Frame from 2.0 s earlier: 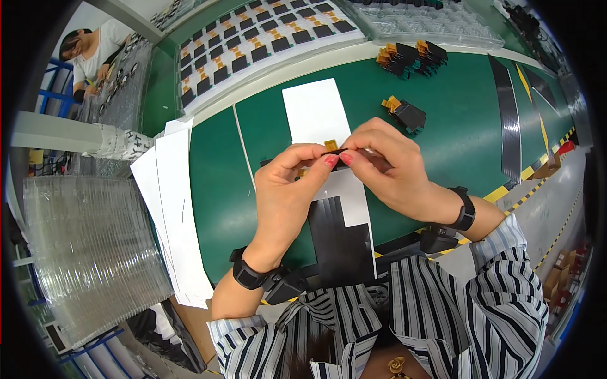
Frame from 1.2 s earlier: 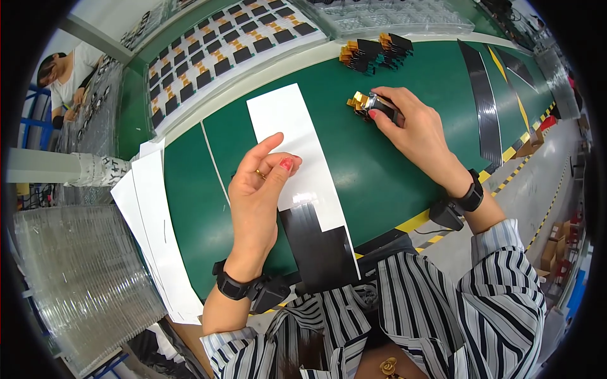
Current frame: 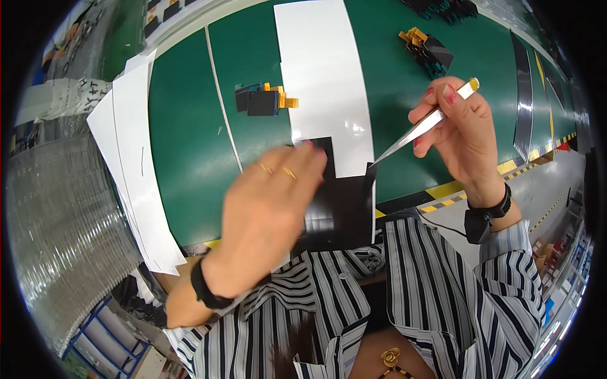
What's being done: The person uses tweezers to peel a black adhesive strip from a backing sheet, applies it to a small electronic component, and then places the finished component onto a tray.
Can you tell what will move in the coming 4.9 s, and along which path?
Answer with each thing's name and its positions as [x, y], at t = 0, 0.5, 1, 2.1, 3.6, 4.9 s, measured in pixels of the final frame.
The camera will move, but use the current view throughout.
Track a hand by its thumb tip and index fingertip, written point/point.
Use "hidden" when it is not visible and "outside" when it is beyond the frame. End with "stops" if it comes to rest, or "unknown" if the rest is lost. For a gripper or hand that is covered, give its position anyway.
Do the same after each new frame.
metal tweezers with yellow end: [427, 122] [423, 85] [451, 70] [436, 50] [374, 101] [390, 112]
black component with orange flex cable: [266, 102] [264, 113] [307, 59] [336, 94] [337, 98] [441, 54]
black adhesive strip: [370, 176] [335, 133] [356, 105] [358, 96] hidden [329, 159]
left hand: [312, 182]/[314, 154] [256, 123]/[253, 97] [300, 62]/[304, 44] [330, 94]/[336, 74] [329, 105]/[331, 88] [304, 178]/[304, 147]
right hand: [451, 87]/[429, 96] [449, 67]/[429, 57] [469, 66]/[469, 45] [446, 42]/[447, 28] [367, 107]/[369, 90] [395, 95]/[381, 105]

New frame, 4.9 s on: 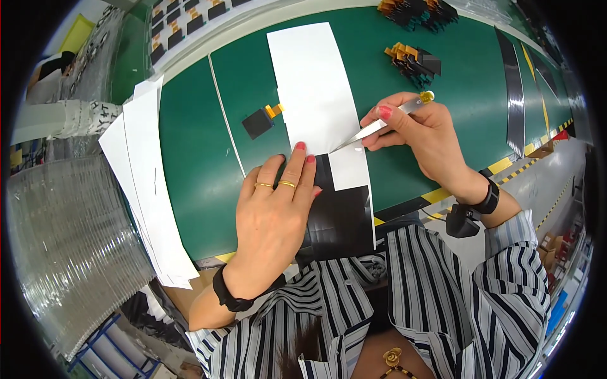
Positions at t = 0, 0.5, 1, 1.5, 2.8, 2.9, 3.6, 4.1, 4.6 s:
metal tweezers with yellow end: [381, 123] [408, 110] [399, 57] [414, 70] [417, 46] [461, 59] [403, 101] [395, 103] [428, 80]
black component with orange flex cable: [259, 122] [259, 122] [261, 91] [288, 86] [327, 119] [325, 111] [337, 96] [342, 98] [348, 96]
black adhesive strip: [329, 171] [343, 160] [322, 118] [335, 125] [342, 122] [342, 113] hidden hidden hidden
left hand: [308, 191]/[305, 163] [303, 179]/[300, 153] [256, 94]/[249, 86] [277, 86]/[282, 74] [314, 111]/[321, 99] [317, 114]/[323, 104] [330, 108]/[320, 101] [319, 107]/[312, 98] [331, 108]/[329, 91]
right hand: [384, 107]/[373, 117] [421, 84]/[403, 90] [417, 39]/[401, 41] [442, 60]/[432, 46] [428, 40]/[421, 28] [474, 49]/[478, 33] [367, 96]/[365, 84] [364, 101]/[365, 95] [362, 109]/[354, 87]

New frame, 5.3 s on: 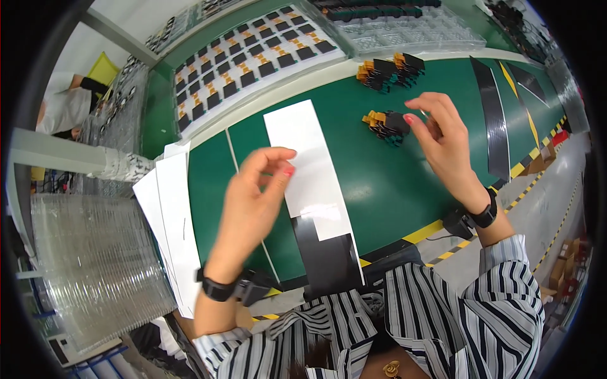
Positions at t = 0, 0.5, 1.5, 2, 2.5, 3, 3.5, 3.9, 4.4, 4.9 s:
metal tweezers with yellow end: [422, 112] [290, 38] hidden hidden hidden hidden hidden hidden hidden hidden
bunch of black components with orange cables: hidden hidden [201, 103] [197, 89] [227, 89] [252, 76] [258, 76] stops
left hand: [286, 171]/[290, 157] [192, 113]/[183, 122] [193, 100]/[189, 104] [202, 88]/[196, 93] [225, 87]/[216, 88] [237, 75]/[232, 74] [234, 78]/[232, 75] [238, 78]/[236, 75] [242, 79]/[239, 77] [251, 79]/[240, 78]
right hand: [415, 118]/[415, 105] [299, 45]/[306, 41] [285, 54]/[294, 48] [283, 51]/[298, 43] [264, 68]/[280, 57] [307, 41]/[319, 35] [300, 52]/[315, 40] [318, 27]/[336, 25] [297, 30]/[314, 33] [259, 65]/[273, 66]

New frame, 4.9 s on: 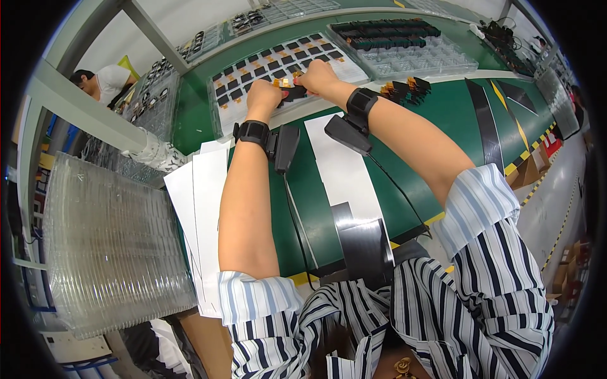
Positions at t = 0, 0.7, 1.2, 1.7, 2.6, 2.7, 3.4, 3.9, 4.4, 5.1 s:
metal tweezers with yellow end: hidden hidden [308, 80] [321, 101] [354, 152] [359, 155] [389, 179] [381, 176] [382, 181] [383, 183]
black component with orange flex cable: hidden hidden hidden hidden hidden hidden [245, 144] [245, 144] [245, 144] [231, 143]
bunch of black components with orange cables: [293, 91] [294, 88] [291, 93] [289, 101] hidden hidden [281, 185] stops
left hand: [285, 95]/[275, 93] [286, 87]/[278, 89] [278, 86]/[287, 85] [266, 100]/[278, 98] [299, 161]/[287, 151] [303, 170]/[292, 155] [338, 251]/[336, 226] [346, 257]/[347, 231] unknown
right hand: [296, 82]/[306, 85] [296, 80]/[309, 80] [294, 83]/[302, 90] [300, 83]/[307, 97] [340, 150]/[335, 137] [348, 157]/[342, 146] [385, 178]/[380, 180] [377, 173]/[374, 176] [379, 172]/[374, 175] [388, 166]/[379, 173]

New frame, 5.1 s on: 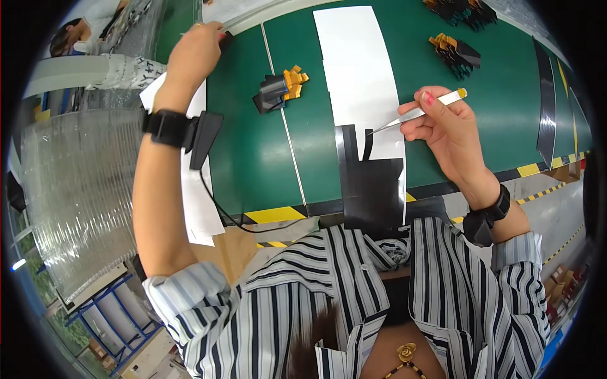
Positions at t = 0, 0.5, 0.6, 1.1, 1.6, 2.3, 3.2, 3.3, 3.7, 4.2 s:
metal tweezers with yellow end: [419, 112] [418, 113] [417, 113] [420, 112] [417, 118] [428, 77] [449, 78] [446, 76] [437, 62] [439, 67]
black component with orange flex cable: [224, 40] [225, 56] [227, 62] [314, 111] [321, 129] [336, 116] [336, 65] [336, 64] [354, 77] [353, 78]
black adhesive strip: [368, 145] [370, 145] [370, 145] [370, 148] [366, 155] [362, 123] [375, 102] [370, 101] [370, 79] [378, 109]
left hand: [224, 31]/[224, 23] [225, 57]/[228, 43] [228, 67]/[236, 53] [294, 122]/[306, 119] [316, 151]/[300, 141] [333, 130]/[315, 121] [333, 63]/[332, 49] [332, 64]/[331, 50] [347, 75]/[350, 62] [348, 76]/[351, 64]
right hand: [432, 92]/[417, 96] [430, 94]/[414, 97] [430, 95]/[415, 97] [430, 94]/[416, 96] [424, 105]/[412, 107] [434, 63]/[418, 62] [462, 72]/[463, 62] [457, 74]/[463, 60] [449, 56]/[452, 46] [457, 56]/[451, 46]

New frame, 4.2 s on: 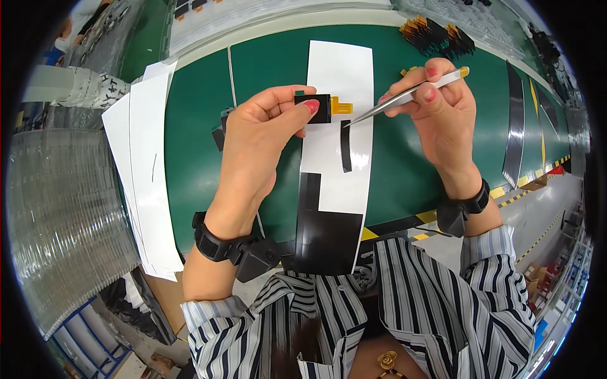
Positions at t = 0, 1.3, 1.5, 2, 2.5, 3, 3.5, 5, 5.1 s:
metal tweezers with yellow end: [408, 96] [409, 88] [447, 85] [407, 123] [407, 119] [382, 109] [452, 86] [393, 126] [393, 125]
black component with orange flex cable: [316, 108] [331, 126] [347, 148] [344, 108] [357, 111] [362, 117] [439, 88] [443, 93] [443, 93]
black adhesive strip: [346, 146] [347, 133] [359, 155] [356, 102] hidden hidden hidden hidden hidden
left hand: [311, 106]/[313, 93] [328, 122]/[331, 108] [335, 134]/[338, 121] [334, 119]/[325, 114] [332, 119]/[323, 112] [345, 127]/[346, 113] [334, 122]/[331, 89] [290, 179]/[286, 148] [247, 142]/[243, 115]
right hand: [428, 84]/[423, 73] [428, 76]/[419, 66] [468, 84]/[459, 66] [375, 114]/[372, 101] [375, 118]/[374, 111] [392, 109]/[390, 105] [439, 92]/[447, 76] [412, 100]/[391, 111] [412, 101]/[391, 112]

